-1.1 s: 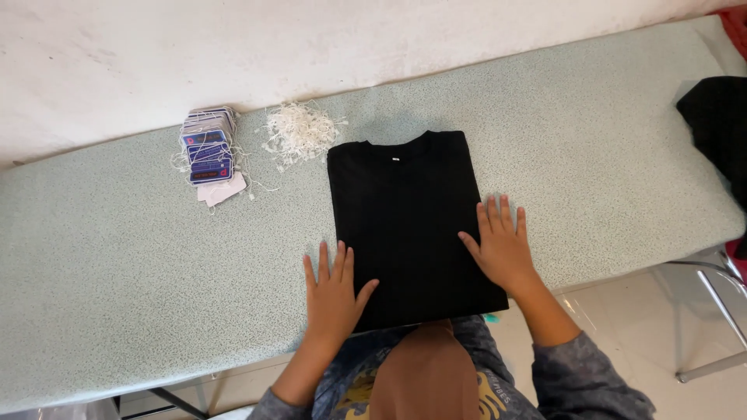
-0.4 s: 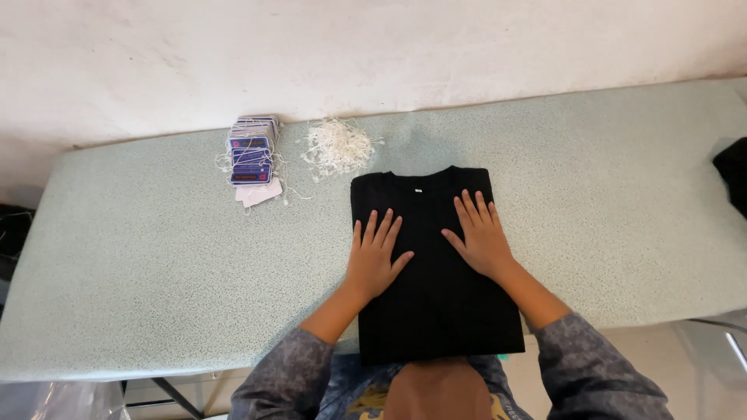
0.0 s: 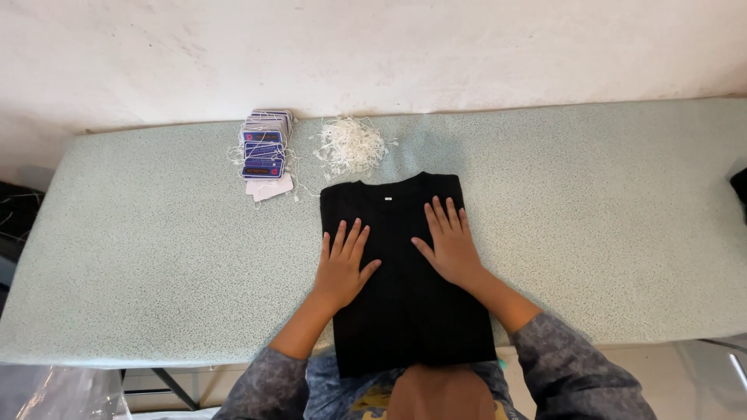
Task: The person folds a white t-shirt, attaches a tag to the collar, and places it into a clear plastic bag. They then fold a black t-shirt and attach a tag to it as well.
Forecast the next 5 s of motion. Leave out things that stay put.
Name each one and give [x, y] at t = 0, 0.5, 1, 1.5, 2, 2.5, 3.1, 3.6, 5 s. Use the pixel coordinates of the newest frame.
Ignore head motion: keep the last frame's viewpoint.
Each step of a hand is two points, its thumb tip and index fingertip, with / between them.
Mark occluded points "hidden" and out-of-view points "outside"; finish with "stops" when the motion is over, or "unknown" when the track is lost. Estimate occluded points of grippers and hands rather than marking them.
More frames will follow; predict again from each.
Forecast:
folded black t-shirt: [404, 271] [395, 273] [383, 265] stops
bunch of white tag strings: [349, 146] [349, 146] [349, 146] [353, 133] [373, 139] [350, 156] [356, 156] [349, 144] [365, 153]
left hand: [381, 259]/[367, 229] [372, 194]/[365, 194] [365, 187]/[364, 190] [364, 186]/[362, 189] [364, 187]/[362, 190] [334, 171]/[315, 155] [336, 170]/[338, 168] [355, 174]/[332, 161] [339, 173]/[342, 168]
right hand: [412, 239]/[426, 207] [401, 193]/[408, 191] [368, 147]/[368, 143] [391, 99]/[390, 98] [404, 106]/[413, 89] [365, 156]/[350, 143] [375, 146]/[361, 135] [359, 125]/[352, 120] [338, 163]/[335, 161]

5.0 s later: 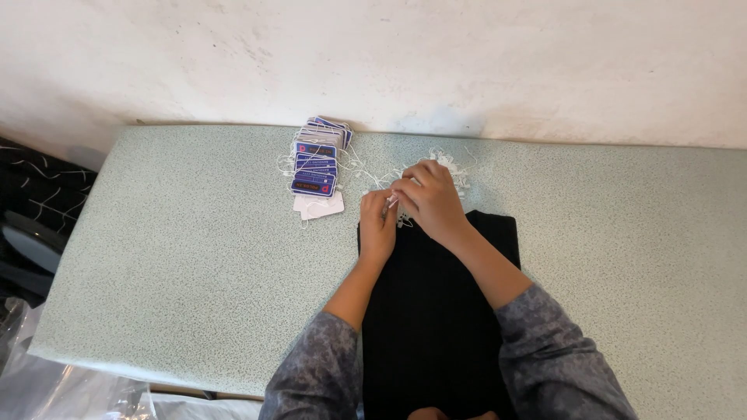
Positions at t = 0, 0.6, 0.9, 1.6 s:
single white tag string: hidden [650, 171] [504, 145] hidden
left hand: [396, 200]/[400, 195] [375, 199]/[381, 187] [373, 200]/[372, 185] [384, 194]/[384, 188]
right hand: [397, 192]/[395, 190] [746, 140]/[746, 130] [509, 147]/[497, 141] [438, 203]/[452, 175]

